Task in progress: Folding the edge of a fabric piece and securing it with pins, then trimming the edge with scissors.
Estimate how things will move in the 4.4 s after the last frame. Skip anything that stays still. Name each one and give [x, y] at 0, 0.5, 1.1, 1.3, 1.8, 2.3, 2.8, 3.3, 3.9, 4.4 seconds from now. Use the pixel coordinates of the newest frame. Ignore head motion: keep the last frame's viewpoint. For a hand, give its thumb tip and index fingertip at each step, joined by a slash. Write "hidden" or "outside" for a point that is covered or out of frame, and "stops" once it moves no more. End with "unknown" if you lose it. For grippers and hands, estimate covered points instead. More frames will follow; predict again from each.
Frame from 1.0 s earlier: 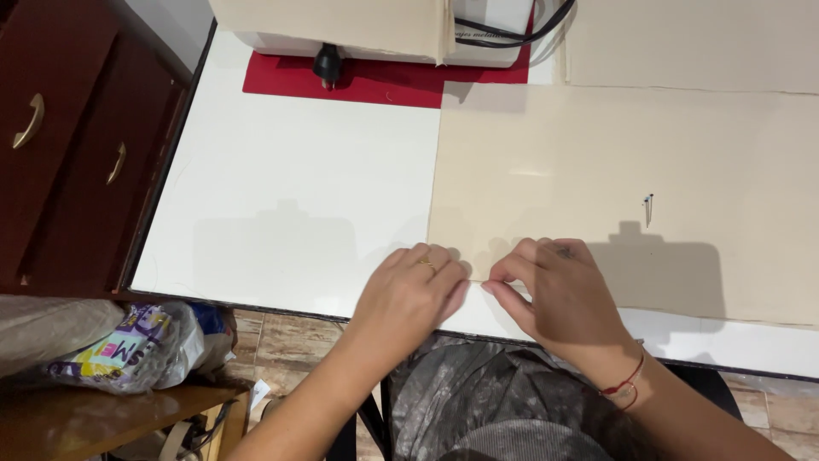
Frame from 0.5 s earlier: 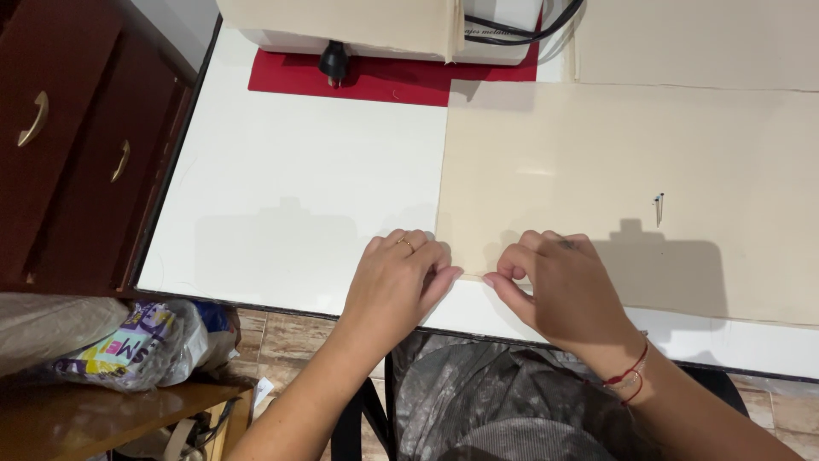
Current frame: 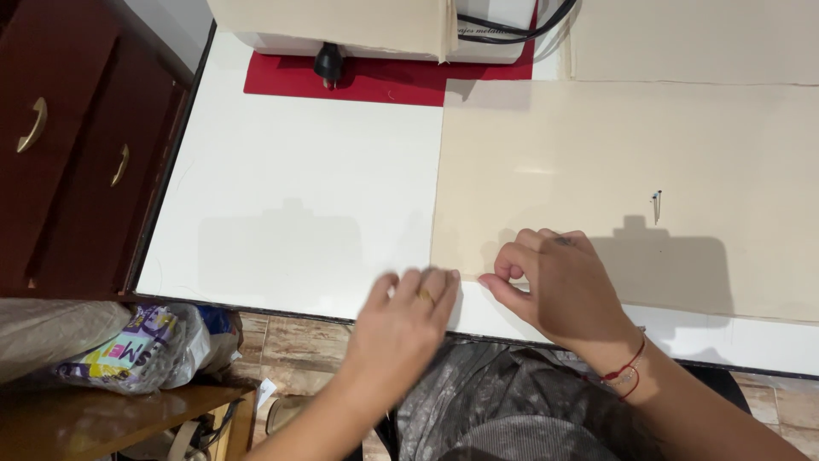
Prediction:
beige fabric piece: [639, 191] [641, 193] [640, 195] [643, 195] [654, 193] [653, 198] [657, 195] [652, 194] stops
pale-headed sewing pin: hidden hidden hidden hidden hidden [655, 209] hidden hidden [506, 279] [504, 279]
left hand: [430, 307]/[452, 277] [471, 330]/[471, 271] [494, 361]/[499, 274] [499, 363]/[514, 275] [498, 380]/[535, 278] [491, 376]/[532, 279] [490, 373]/[534, 278] [498, 357]/[523, 271] [494, 349]/[458, 270] [507, 349]/[471, 272]
right hand: [486, 280]/[509, 282] [512, 287]/[520, 281] [543, 288]/[562, 291] [544, 286]/[562, 288] [619, 252]/[591, 271] [668, 196]/[668, 205] [615, 251]/[586, 236] [539, 288]/[541, 286] [539, 282]/[519, 275] [546, 281]/[516, 275]

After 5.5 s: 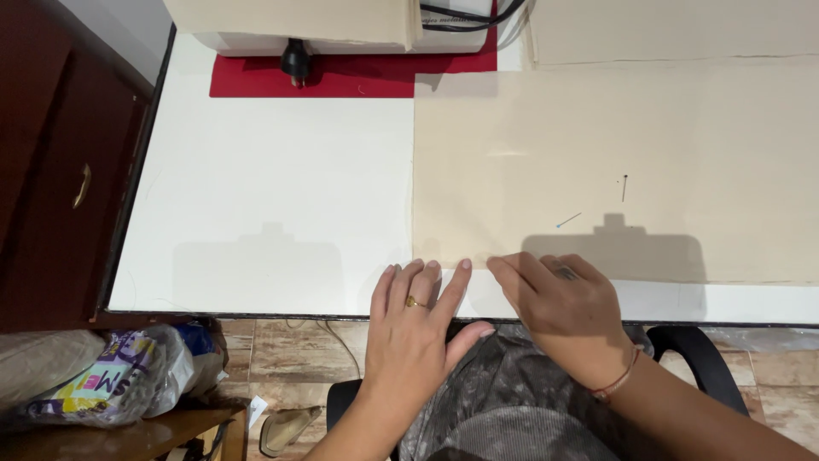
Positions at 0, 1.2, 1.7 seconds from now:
pale-headed sewing pin: [482, 262] [477, 263] [465, 272]
left hand: [493, 325]/[465, 265] [501, 322]/[475, 270] [461, 317]/[431, 272]
right hand: [516, 261]/[497, 265] [490, 262]/[494, 265] [499, 290]/[481, 272]

